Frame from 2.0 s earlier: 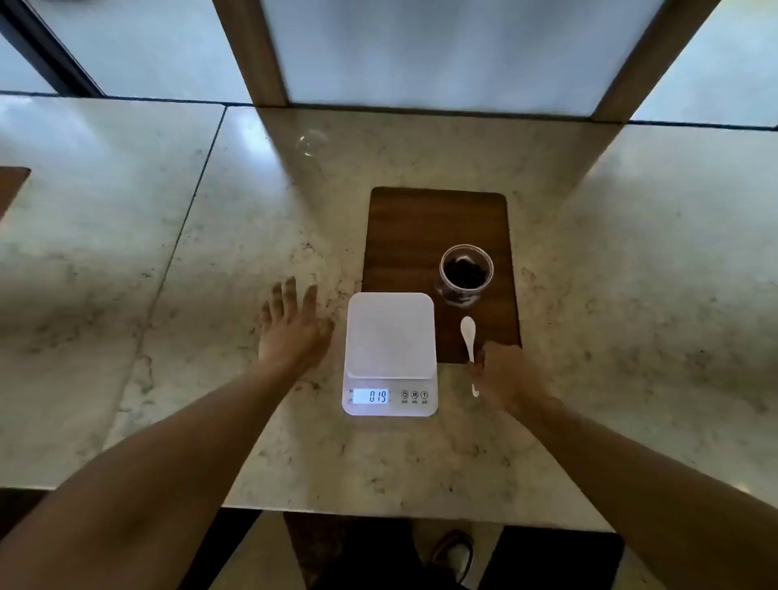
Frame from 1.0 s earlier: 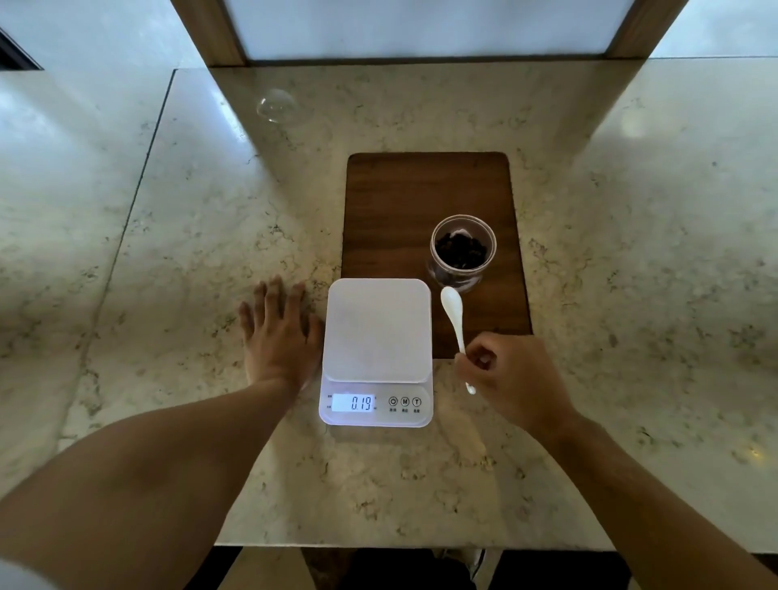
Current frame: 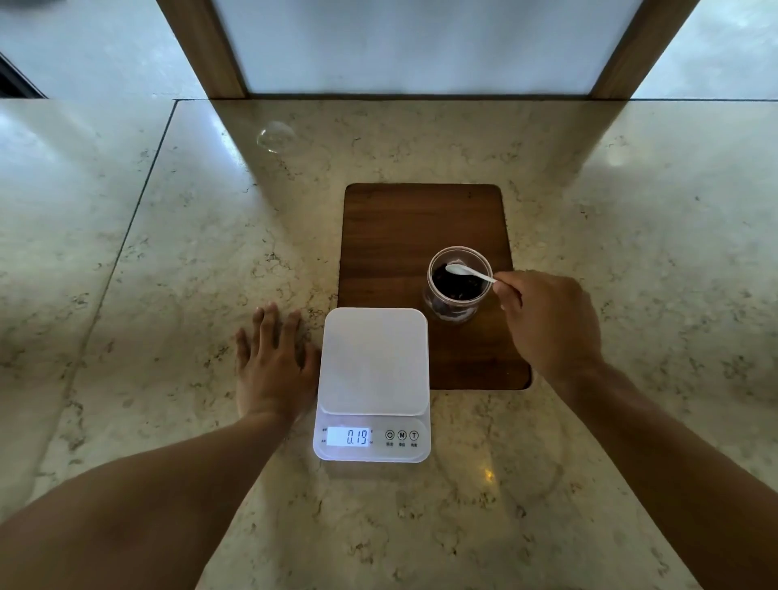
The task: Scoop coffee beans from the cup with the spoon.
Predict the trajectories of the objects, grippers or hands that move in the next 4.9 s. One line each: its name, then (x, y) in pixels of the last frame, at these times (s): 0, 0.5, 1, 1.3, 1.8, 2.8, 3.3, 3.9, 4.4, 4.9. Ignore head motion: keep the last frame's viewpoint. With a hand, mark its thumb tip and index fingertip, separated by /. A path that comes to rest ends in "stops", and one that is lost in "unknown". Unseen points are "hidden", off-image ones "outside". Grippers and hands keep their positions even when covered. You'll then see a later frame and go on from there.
white plastic spoon: (477, 274) (486, 273) (478, 284) (481, 278) (474, 288) (475, 284) (481, 280) (486, 284) (473, 285) (419, 346)
spoonful of coffee beans: hidden hidden hidden hidden hidden (445, 273) (450, 270) (453, 272) (439, 273) (390, 336)
right hand: (501, 279)/(498, 278) (509, 277)/(524, 289) (494, 276)/(505, 304) (500, 269)/(511, 292) (485, 277)/(491, 308) (497, 278)/(495, 309) (506, 275)/(505, 305) (511, 280)/(510, 309) (504, 279)/(505, 315) (446, 338)/(452, 371)

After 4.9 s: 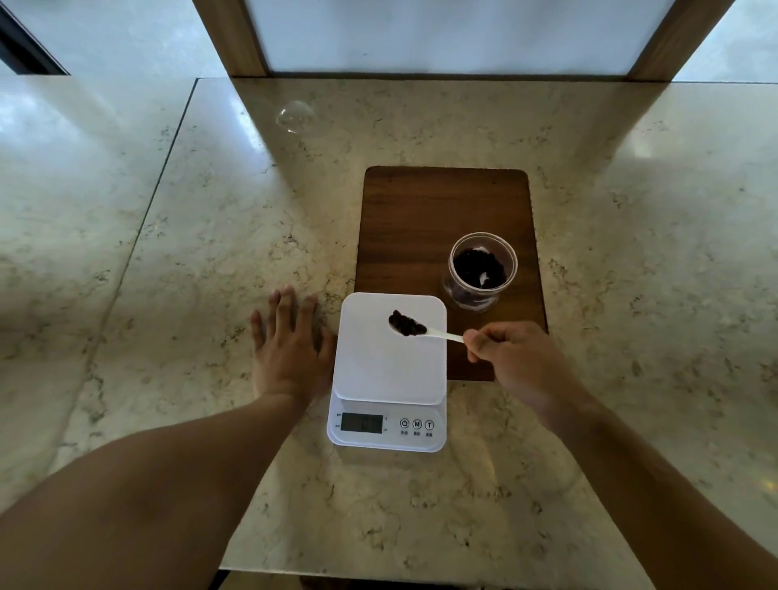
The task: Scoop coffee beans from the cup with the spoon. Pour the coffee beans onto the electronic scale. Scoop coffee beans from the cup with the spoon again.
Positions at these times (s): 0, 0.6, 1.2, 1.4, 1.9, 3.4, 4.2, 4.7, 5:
white plastic spoon: (438, 335) (423, 348) (425, 347) (426, 347) (428, 342) (492, 263) (494, 272) stops
spoonful of coffee beans: (407, 324) (394, 341) (396, 342) (398, 343) (395, 346) stops
right hand: (466, 328)/(471, 362) (451, 344)/(455, 372) (451, 345)/(452, 367) (453, 345)/(452, 363) (453, 341)/(451, 353) (515, 265)/(517, 273) (509, 261)/(515, 293) (519, 262)/(516, 291) (520, 263)/(517, 288)

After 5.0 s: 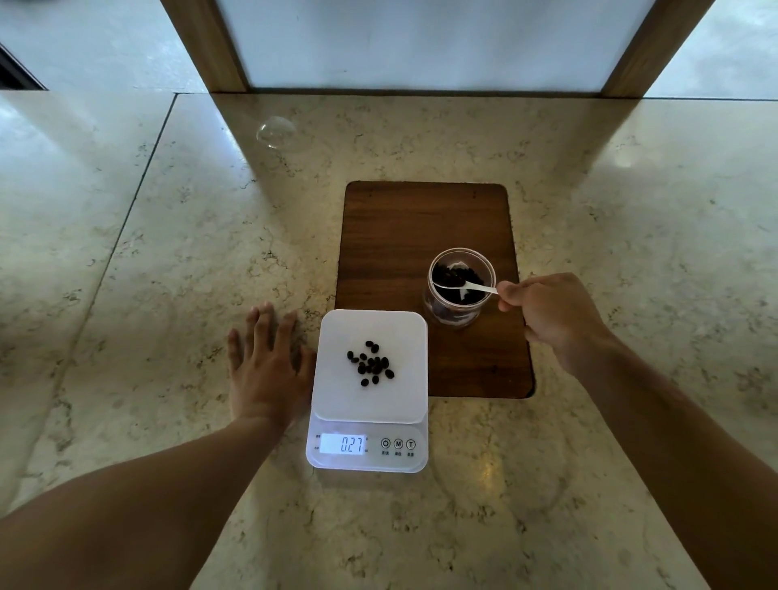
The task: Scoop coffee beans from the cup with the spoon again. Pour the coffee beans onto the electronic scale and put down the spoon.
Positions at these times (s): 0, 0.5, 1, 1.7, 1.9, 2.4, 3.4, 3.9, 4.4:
white plastic spoon: (477, 287) (480, 287) (486, 284) (429, 313) (415, 337) (412, 350) (414, 337) (466, 367) (475, 377)
spoonful of coffee beans: (449, 277) (450, 279) (458, 273) (394, 302) (383, 328) (384, 340) (380, 351) stops
right hand: (498, 279)/(496, 304) (506, 282)/(502, 307) (514, 283)/(510, 310) (459, 304)/(457, 339) (443, 329)/(443, 363) (440, 344)/(440, 375) (446, 342)/(445, 344) (494, 387)/(491, 389) (490, 398)/(499, 406)

